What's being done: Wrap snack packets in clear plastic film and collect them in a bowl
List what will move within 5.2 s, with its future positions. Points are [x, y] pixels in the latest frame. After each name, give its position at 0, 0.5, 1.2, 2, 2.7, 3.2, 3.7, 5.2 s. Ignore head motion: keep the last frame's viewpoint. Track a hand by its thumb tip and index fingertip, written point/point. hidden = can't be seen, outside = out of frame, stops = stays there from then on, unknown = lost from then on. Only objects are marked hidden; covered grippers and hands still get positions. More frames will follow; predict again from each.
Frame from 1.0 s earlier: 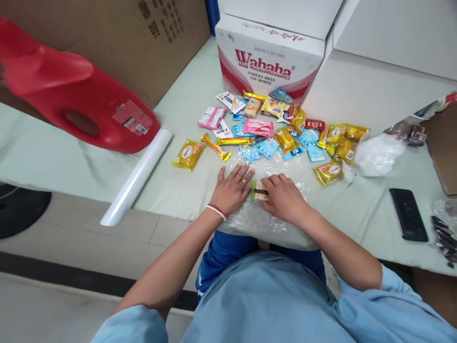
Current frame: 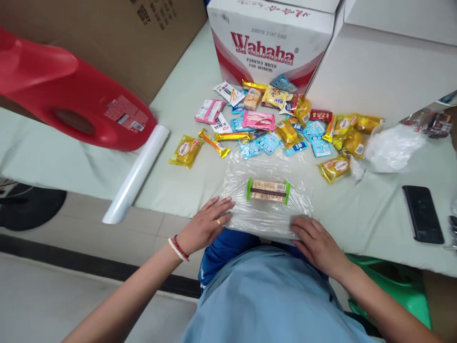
green-ended cracker packet: [268, 191] [268, 191] [271, 187] [264, 186] [266, 186] [271, 187] [263, 183] [427, 133]
clear plastic film sheet: [266, 198] [268, 188] [271, 177] [262, 187] [272, 187] [283, 189] [265, 184] [428, 133]
left hand: [228, 227]/[234, 220] [232, 193]/[230, 196] [250, 189]/[258, 183] [258, 188]/[260, 189] [250, 184]/[245, 187] [274, 200]/[277, 190] [272, 199]/[277, 194] [259, 198]/[265, 194]
right hand: [294, 242]/[287, 231] [306, 206]/[307, 211] [291, 161]/[288, 156] [273, 189]/[262, 185] [274, 200]/[266, 191] [298, 184]/[302, 176] [275, 179]/[274, 180] [422, 139]/[430, 140]

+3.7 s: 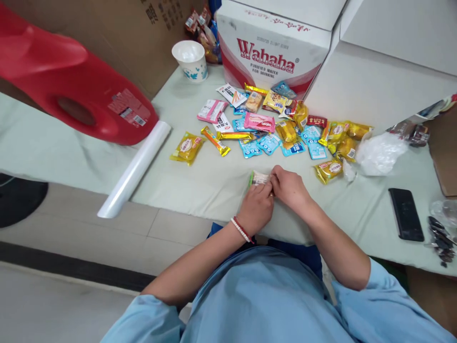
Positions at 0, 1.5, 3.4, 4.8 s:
green-ended cracker packet: [262, 181] [405, 144] [404, 131] [404, 131]
clear plastic film sheet: [266, 181] [405, 143] [404, 131] [404, 131]
white paper bowl: [190, 60] [190, 60] [175, 62] [260, 184]
left hand: [270, 197]/[275, 192] [258, 196]/[264, 192] [183, 83]/[186, 88] [248, 197]/[254, 187]
right hand: [274, 177]/[273, 179] [404, 147]/[411, 148] unknown

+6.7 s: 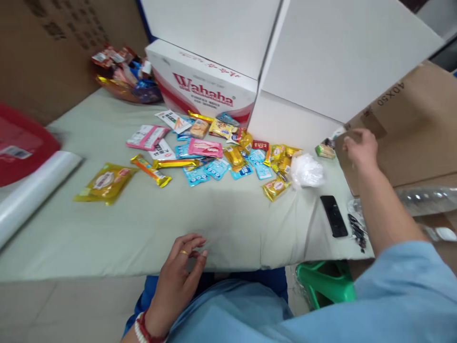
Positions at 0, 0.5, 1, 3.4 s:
pile of assorted snack packets: [125, 70] [125, 70] hidden [223, 142]
left hand: [205, 248]/[208, 240] [142, 132]/[142, 126] unknown
right hand: [350, 133]/[355, 132] [286, 241]/[287, 225] unknown

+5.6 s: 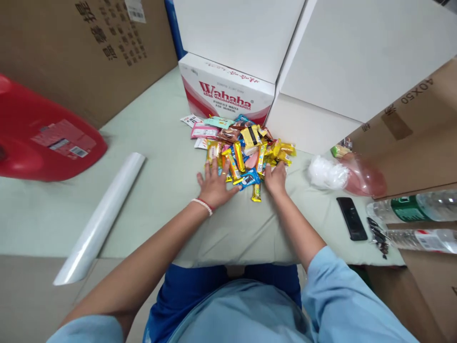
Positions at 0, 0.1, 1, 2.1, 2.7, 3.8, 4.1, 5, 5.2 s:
clear plastic film sheet: hidden hidden [332, 175] [256, 226] [258, 219] [251, 229] [249, 228] [251, 211] [270, 214]
left hand: [238, 187]/[226, 161] [226, 195]/[220, 170] unknown

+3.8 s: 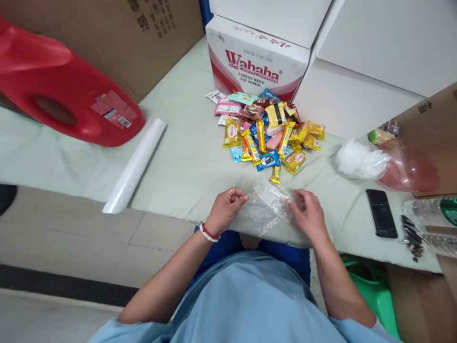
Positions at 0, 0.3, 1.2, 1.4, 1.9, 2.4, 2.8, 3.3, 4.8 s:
clear plastic film sheet: [267, 207] [265, 205] [269, 188] [289, 194] [304, 195] [295, 198] [292, 189] [268, 199] [268, 200]
left hand: [253, 197]/[245, 200] [237, 196]/[230, 199] [237, 165]/[245, 160] [234, 188]/[242, 194] [297, 216]/[292, 194] [289, 186]/[285, 191] [286, 185]/[278, 192] [229, 178]/[222, 183] [242, 183]/[230, 192]
right hand: [289, 199]/[292, 194] [299, 191]/[300, 192] [306, 197]/[300, 200] [320, 198]/[318, 205] [328, 188]/[333, 194] [327, 179]/[328, 173] [289, 200]/[293, 189] [316, 187]/[316, 190] [303, 178]/[308, 182]

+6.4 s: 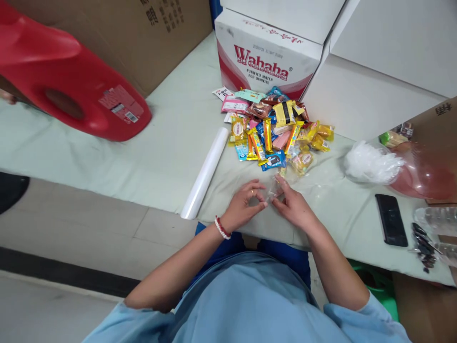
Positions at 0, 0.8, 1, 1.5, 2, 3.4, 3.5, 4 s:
clear plastic film sheet: [275, 193] [280, 201] [269, 199] [279, 209] [257, 206] stops
blue snack packet: [273, 160] [273, 160] [273, 160] [273, 160] [301, 152] [261, 198] [257, 198] [265, 193]
pale yellow packet with black stripe: [284, 113] [284, 113] [284, 113] [284, 113] [284, 113] [271, 193] [268, 198] [277, 194]
left hand: [271, 204]/[264, 201] [272, 201]/[272, 193] [248, 186]/[244, 174] [251, 213]/[251, 187] [253, 208]/[247, 178] [241, 199]/[241, 176] [242, 200]/[241, 176] [239, 202]/[237, 176]

